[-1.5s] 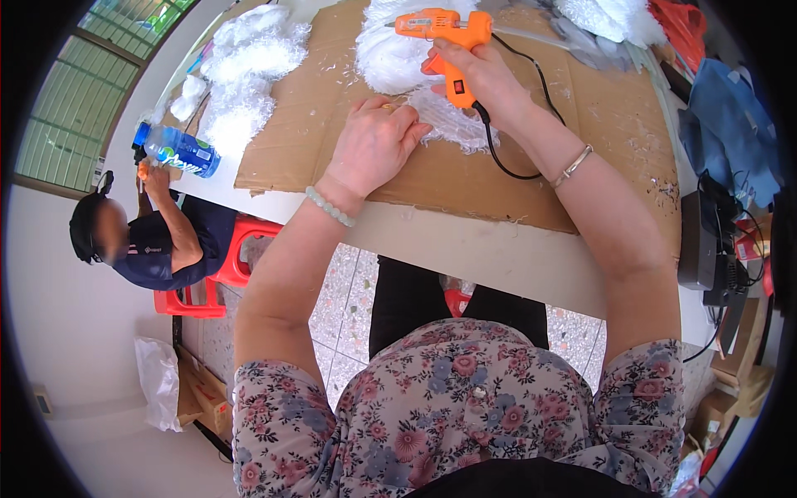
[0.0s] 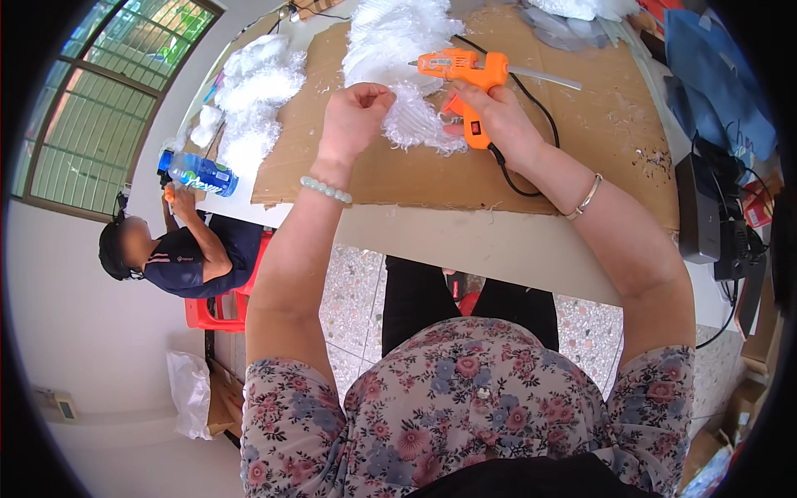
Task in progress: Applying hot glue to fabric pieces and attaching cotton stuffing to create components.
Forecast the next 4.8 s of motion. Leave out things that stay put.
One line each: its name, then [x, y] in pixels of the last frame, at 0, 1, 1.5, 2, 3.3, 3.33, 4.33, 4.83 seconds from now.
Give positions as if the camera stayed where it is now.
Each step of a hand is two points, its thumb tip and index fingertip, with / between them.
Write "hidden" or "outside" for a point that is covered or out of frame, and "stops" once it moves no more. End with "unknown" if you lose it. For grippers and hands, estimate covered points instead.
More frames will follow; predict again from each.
orange hot glue gun: [471, 72] [491, 69] [439, 129] [525, 152] stops
white ribbed fabric piece: [417, 121] [251, 134] [247, 140] stops
left hand: [388, 96]/[387, 97] [219, 138]/[227, 143] [221, 153]/[223, 161] [414, 102]/[408, 84] [476, 107]/[468, 68] [475, 106]/[469, 66] [467, 107]/[459, 87] [477, 115]/[478, 90]
right hand: [457, 81]/[446, 85] [491, 78]/[476, 77] [465, 150]/[453, 127] [553, 165]/[540, 137] [523, 52]/[515, 52] [516, 56]/[509, 55] [537, 45]/[534, 51] [484, 104]/[478, 103]

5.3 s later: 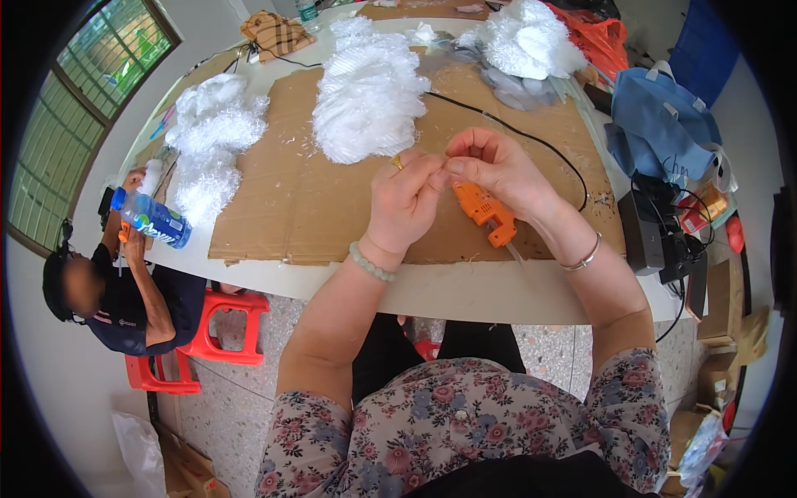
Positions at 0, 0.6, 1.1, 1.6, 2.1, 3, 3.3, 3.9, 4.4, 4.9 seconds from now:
left hand: [440, 167]/[440, 165] [421, 154]/[426, 132] [436, 163]/[439, 145] [422, 155]/[426, 143] [437, 155]/[437, 146] [437, 154]/[435, 135] [441, 165]/[443, 159] [448, 175]/[440, 174] [465, 191]/[465, 175] [405, 145]/[401, 124]
right hand: [453, 158]/[445, 156] [461, 160]/[449, 147] [450, 162]/[444, 161] [461, 152]/[456, 146] [459, 158]/[461, 152] [463, 134]/[453, 143] [452, 155]/[442, 164] [460, 180]/[457, 173] [476, 206]/[477, 203] [429, 324]/[435, 311]

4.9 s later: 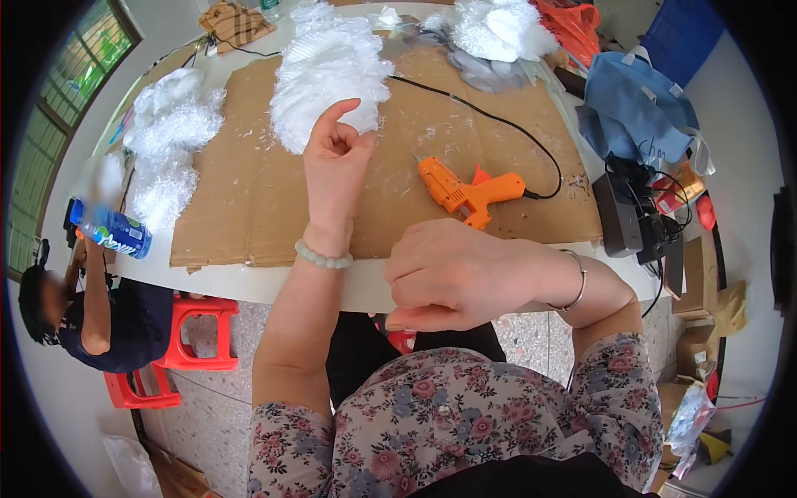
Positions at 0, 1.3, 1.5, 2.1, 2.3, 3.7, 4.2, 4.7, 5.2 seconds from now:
white ribbed fabric piece: hidden hidden hidden [328, 76] [302, 105] [324, 193] [322, 195] [331, 199] [334, 197]
left hand: [368, 132]/[364, 110] [392, 138]/[390, 131] [394, 135]/[392, 126] [309, 104]/[267, 86] [263, 159]/[260, 134] [279, 205]/[267, 184] [303, 231]/[303, 220] [321, 247]/[320, 225] [287, 220]/[277, 195]
right hand: [405, 323]/[411, 309] [356, 48]/[347, 40] [341, 29]/[341, 26] [332, 26]/[333, 22] [334, 60]/[327, 56] [515, 194]/[482, 174] [414, 198]/[398, 190] [394, 193]/[399, 196] [390, 201]/[371, 190]

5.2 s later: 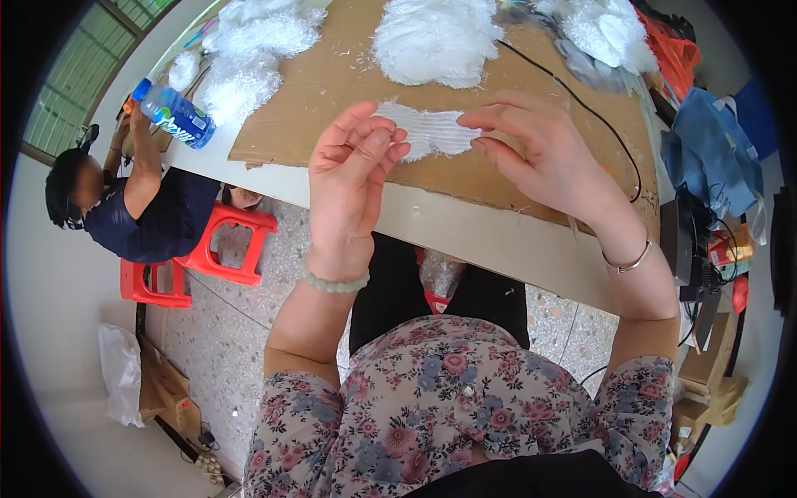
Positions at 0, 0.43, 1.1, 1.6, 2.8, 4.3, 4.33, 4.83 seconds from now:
left hand: [378, 132]/[374, 106] [441, 154]/[434, 129] [450, 164]/[442, 147] [443, 165]/[435, 148] [465, 191]/[464, 165] [324, 151]/[335, 140] [324, 152]/[335, 140] [397, 122]/[391, 96]
right hand: [487, 145]/[473, 127] [480, 156]/[470, 139] [482, 166]/[489, 159] [478, 169]/[487, 162] [518, 182]/[496, 179] [600, 69]/[610, 71] [601, 64]/[609, 67] [586, 46]/[579, 44]

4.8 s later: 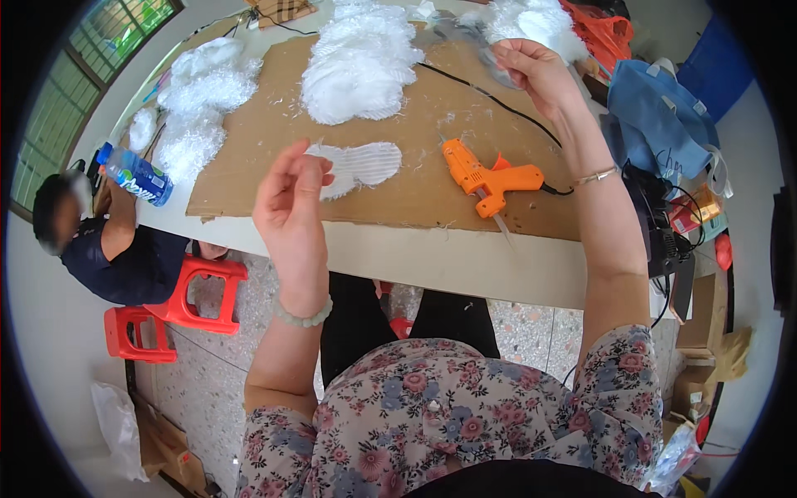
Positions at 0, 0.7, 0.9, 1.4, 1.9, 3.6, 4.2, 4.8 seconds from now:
clear plastic sheet: [494, 62] [379, 153] [383, 156] [402, 175] [410, 219] [393, 208] [397, 205] [361, 176]
clear plastic sheet: [494, 62] [383, 151] [387, 153] [402, 169] [410, 213] [396, 199] [402, 192] [405, 172]
left hand: [312, 164]/[306, 141] [344, 180]/[359, 145] [343, 184]/[363, 147] [388, 198]/[391, 153] [375, 190]/[402, 185] [383, 203]/[383, 188] [390, 207]/[389, 190] [340, 178]/[344, 173]
right hand: [500, 48]/[493, 48] [423, 126]/[403, 119] [413, 145]/[397, 155] [404, 139]/[407, 146] [406, 169]/[406, 171] [409, 167]/[392, 165] [413, 149]/[398, 152] [418, 142]/[408, 146]

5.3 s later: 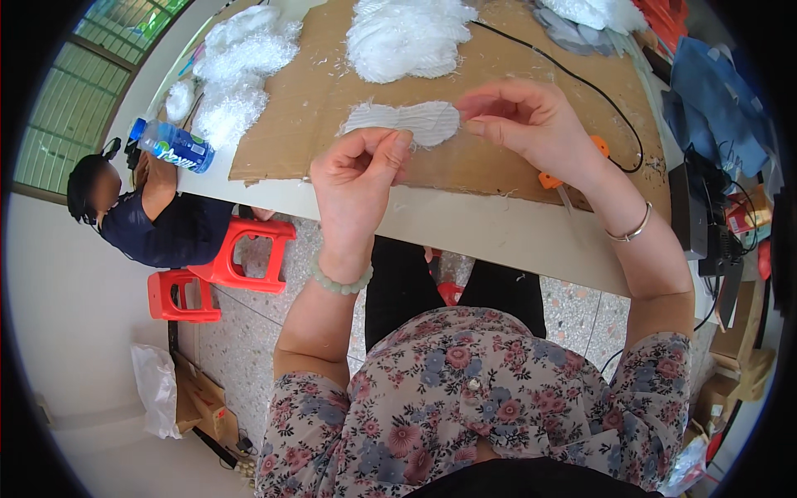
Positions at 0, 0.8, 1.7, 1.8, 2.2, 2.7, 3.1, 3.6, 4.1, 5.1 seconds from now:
clear plastic sheet: [417, 134] [383, 150] [407, 127] [407, 128] [407, 127] [408, 128] [403, 129] stops
clear plastic sheet: [473, 131] [493, 62] [568, 25] [562, 23] hidden hidden hidden hidden hidden hidden
left hand: [401, 137]/[403, 140] [347, 120]/[369, 120] [396, 144]/[402, 132] [394, 146]/[400, 136] [380, 152]/[392, 142] [380, 151]/[392, 135] [382, 161]/[392, 145] [386, 167]/[396, 148] [385, 168]/[394, 149] [393, 169]/[398, 151]
right hand: [476, 119]/[456, 95] [516, 47]/[497, 33] [580, 27]/[584, 15] [573, 26]/[571, 12] [511, 59]/[497, 47] [455, 179]/[443, 146] [455, 186]/[443, 148] [463, 185]/[447, 147] [459, 184]/[446, 146] [590, 148]/[544, 111]

